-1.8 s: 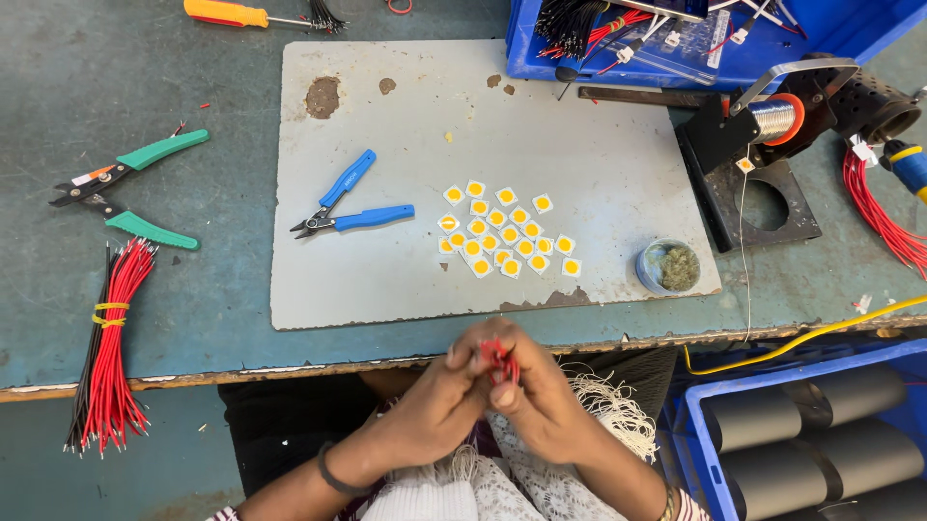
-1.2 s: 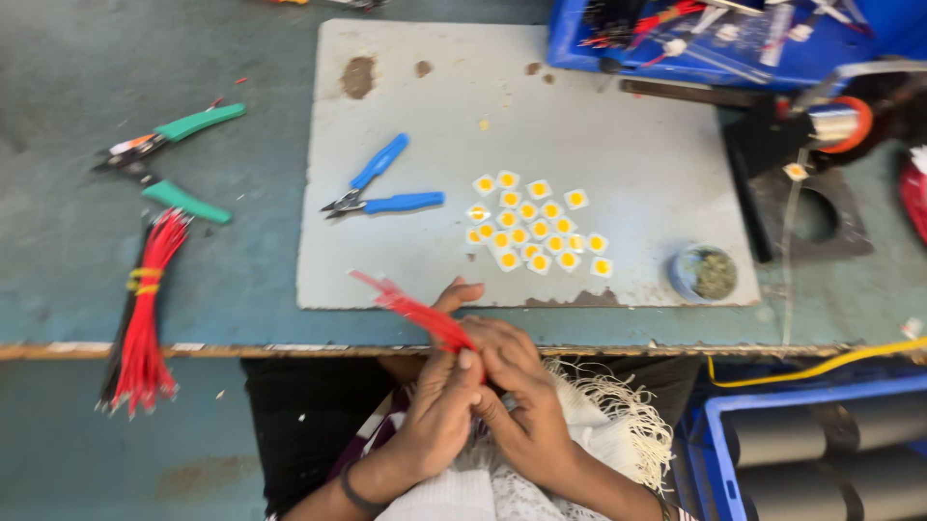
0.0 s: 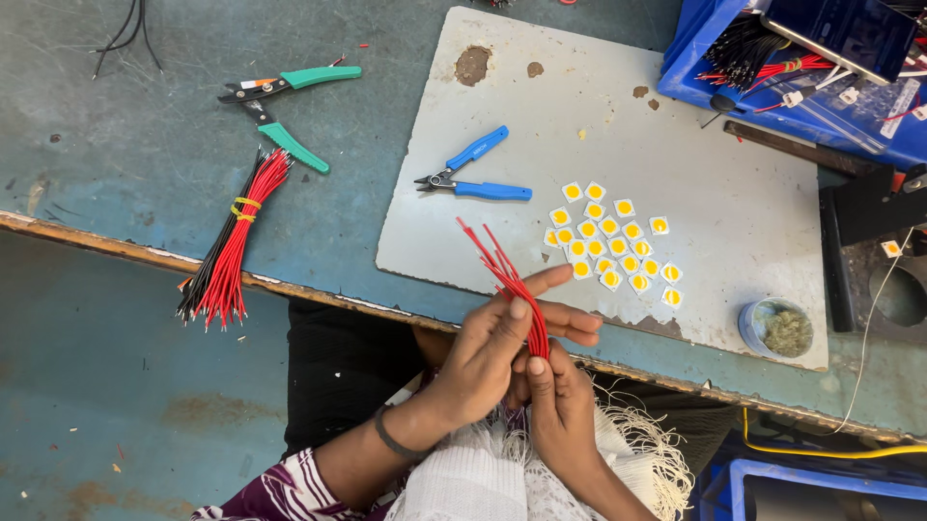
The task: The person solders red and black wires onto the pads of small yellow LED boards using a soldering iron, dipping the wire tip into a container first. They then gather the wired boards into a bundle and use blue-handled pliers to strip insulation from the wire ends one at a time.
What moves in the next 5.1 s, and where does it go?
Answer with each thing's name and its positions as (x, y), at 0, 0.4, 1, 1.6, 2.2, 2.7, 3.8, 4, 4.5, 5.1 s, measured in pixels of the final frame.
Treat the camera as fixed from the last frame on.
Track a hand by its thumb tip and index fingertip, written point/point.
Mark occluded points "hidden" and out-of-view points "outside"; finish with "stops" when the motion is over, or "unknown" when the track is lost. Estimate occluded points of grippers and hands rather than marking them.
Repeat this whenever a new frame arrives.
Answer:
loose bundle of red wires: (527, 311) (501, 283) (539, 367) (560, 368) (566, 365) (564, 371) (506, 327) (474, 304) (447, 302) (527, 375)
blue-handled pliers: (465, 174) (465, 174) (465, 174) (465, 174) (465, 174) (465, 174) (465, 174) (465, 174) (456, 106) (616, 351)
left hand: (514, 302)/(566, 274) (507, 315)/(529, 341) (536, 393)/(555, 392) (559, 385)/(565, 386) (564, 383)/(580, 380) (570, 387)/(577, 390) (501, 337)/(519, 330) (466, 315)/(489, 325) (455, 306)/(466, 312) (541, 383)/(535, 392)
right hand: (537, 357)/(518, 368) (555, 364)/(539, 347) (540, 392)/(550, 319) (565, 381)/(565, 319) (570, 378)/(591, 295) (571, 378)/(614, 284) (525, 328)/(504, 302) (470, 211)/(465, 125) (452, 127)/(452, 93) (587, 361)/(620, 310)

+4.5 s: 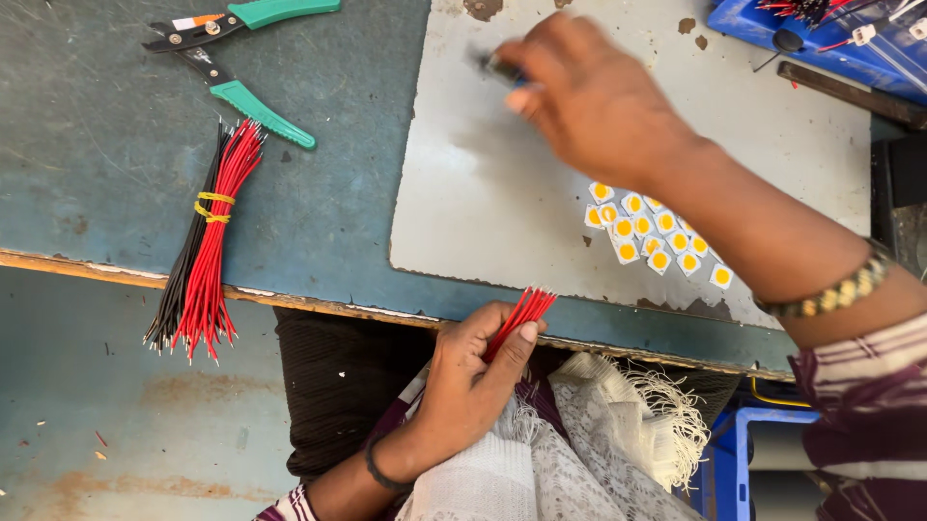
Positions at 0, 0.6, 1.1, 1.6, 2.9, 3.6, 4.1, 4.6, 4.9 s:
loose bundle of red wires: (517, 320) (612, 394) (624, 398) (610, 400) (613, 379) (602, 366) stops
blue-handled pliers: (510, 69) (694, 353) (685, 378) (682, 381) (667, 374) (671, 376) (647, 403) (642, 406) (683, 427)
left hand: (530, 327)/(538, 329) (631, 405)/(620, 410) (640, 411)/(629, 414) (629, 409)/(612, 421) (632, 389)/(634, 380) (623, 374)/(615, 375) (630, 369)/(615, 378) (640, 383)/(635, 388) (639, 374)/(627, 378)
right hand: (510, 100)/(509, 53) (674, 374)/(711, 317) (663, 411)/(697, 338) (661, 410)/(687, 346) (634, 372)/(672, 351) (647, 384)/(666, 348) (667, 428)/(630, 372) (645, 431)/(624, 378) (659, 445)/(666, 392)

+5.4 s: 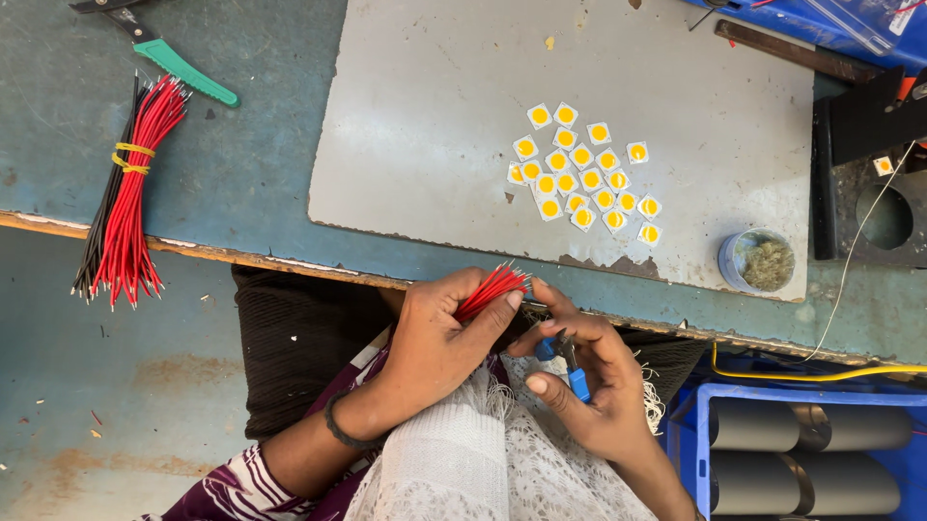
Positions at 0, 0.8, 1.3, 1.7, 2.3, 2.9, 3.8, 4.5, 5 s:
loose bundle of red wires: (482, 294) (488, 310) (490, 307) (486, 307) (484, 307) (487, 310) (485, 308) (461, 322) (463, 323)
blue-handled pliers: (566, 365) (557, 351) (562, 349) (552, 348) (551, 349) (557, 350) (554, 348) (524, 359) (527, 363)
left hand: (513, 298)/(509, 306) (522, 315)/(525, 307) (522, 315)/(527, 305) (512, 315)/(519, 310) (511, 312)/(516, 310) (515, 322)/(518, 324) (519, 320)/(514, 329) (490, 331)/(487, 335) (496, 331)/(490, 339)
right hand: (530, 383)/(545, 331) (540, 372)/(532, 329) (538, 372)/(532, 332) (531, 375)/(525, 338) (522, 367)/(524, 342) (537, 383)/(525, 334) (529, 381)/(522, 334) (500, 397)/(497, 351) (499, 400)/(500, 348)

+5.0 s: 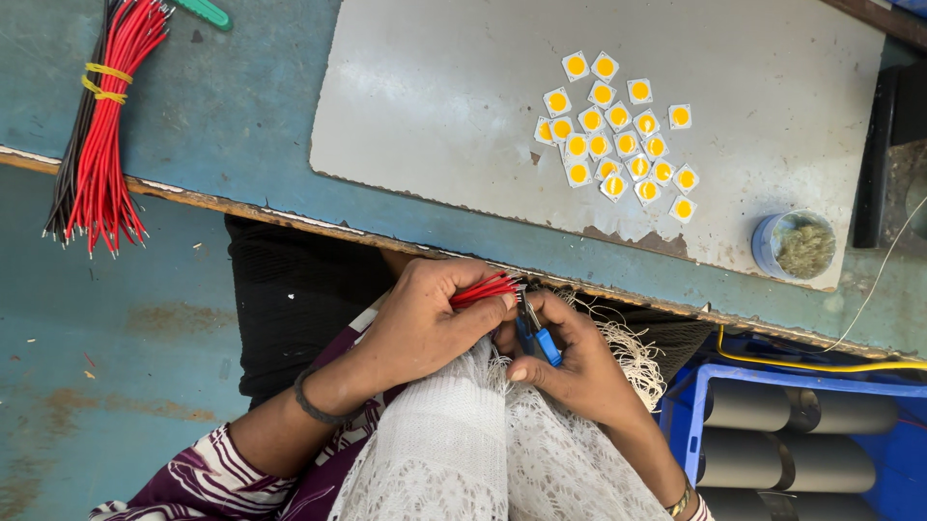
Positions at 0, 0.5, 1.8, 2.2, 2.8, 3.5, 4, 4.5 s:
left hand: (508, 303)/(500, 311) (511, 302)/(505, 311) (503, 298)/(507, 290) (500, 298)/(510, 280) (493, 296)/(504, 286) stops
right hand: (505, 374)/(507, 319) (509, 374)/(509, 318) (514, 366)/(513, 318) (516, 368)/(511, 313) (510, 357)/(509, 308) (513, 355)/(509, 319) (525, 364)/(519, 320) (524, 358)/(519, 315)

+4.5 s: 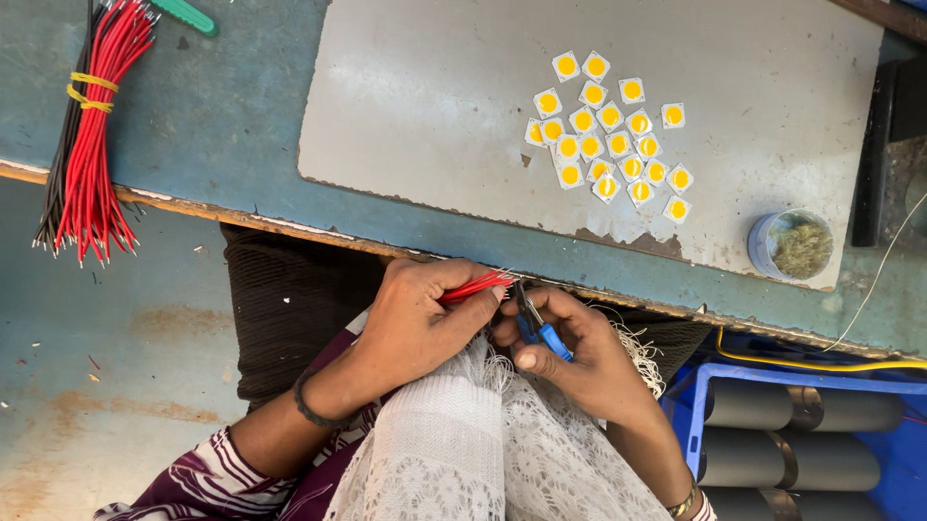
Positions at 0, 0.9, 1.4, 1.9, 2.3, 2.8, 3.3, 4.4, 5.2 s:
left hand: (493, 294)/(494, 291) (484, 296)/(490, 283) (487, 299)/(494, 286) (488, 299)/(496, 284) (486, 301)/(496, 279) (486, 297)/(496, 275) (478, 289)/(479, 287) (479, 292)/(489, 272) (483, 295)/(495, 270)
right hand: (515, 357)/(510, 314) (507, 346)/(506, 311) (508, 351)/(507, 311) (511, 350)/(507, 311) (512, 347)/(508, 312) (512, 341)/(511, 319) (507, 357)/(502, 320) (501, 345)/(503, 305) (510, 348)/(509, 312)

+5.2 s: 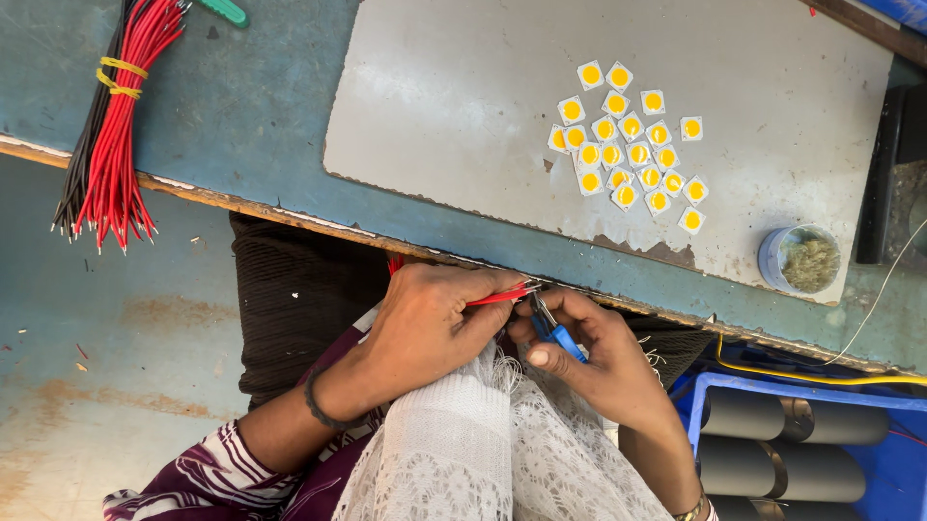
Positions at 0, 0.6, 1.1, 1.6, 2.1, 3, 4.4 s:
loose bundle of red wires: (490, 298) (491, 300) (488, 295) (470, 291) (460, 287) (510, 273) (495, 306)
blue-handled pliers: (552, 330) (552, 327) (554, 331) (549, 350) (541, 345) (579, 332) (569, 340)
left hand: (506, 300)/(518, 275) (500, 301)/(517, 275) (502, 300)/(515, 276) (485, 295)/(489, 270) (480, 286)/(482, 277) (513, 274)/(517, 283) (516, 308)/(520, 300)
right hand: (527, 354)/(525, 318) (530, 345)/(525, 317) (538, 346)/(527, 322) (586, 344)/(531, 301) (568, 354)/(521, 318) (611, 332)/(556, 297) (541, 364)/(538, 327)

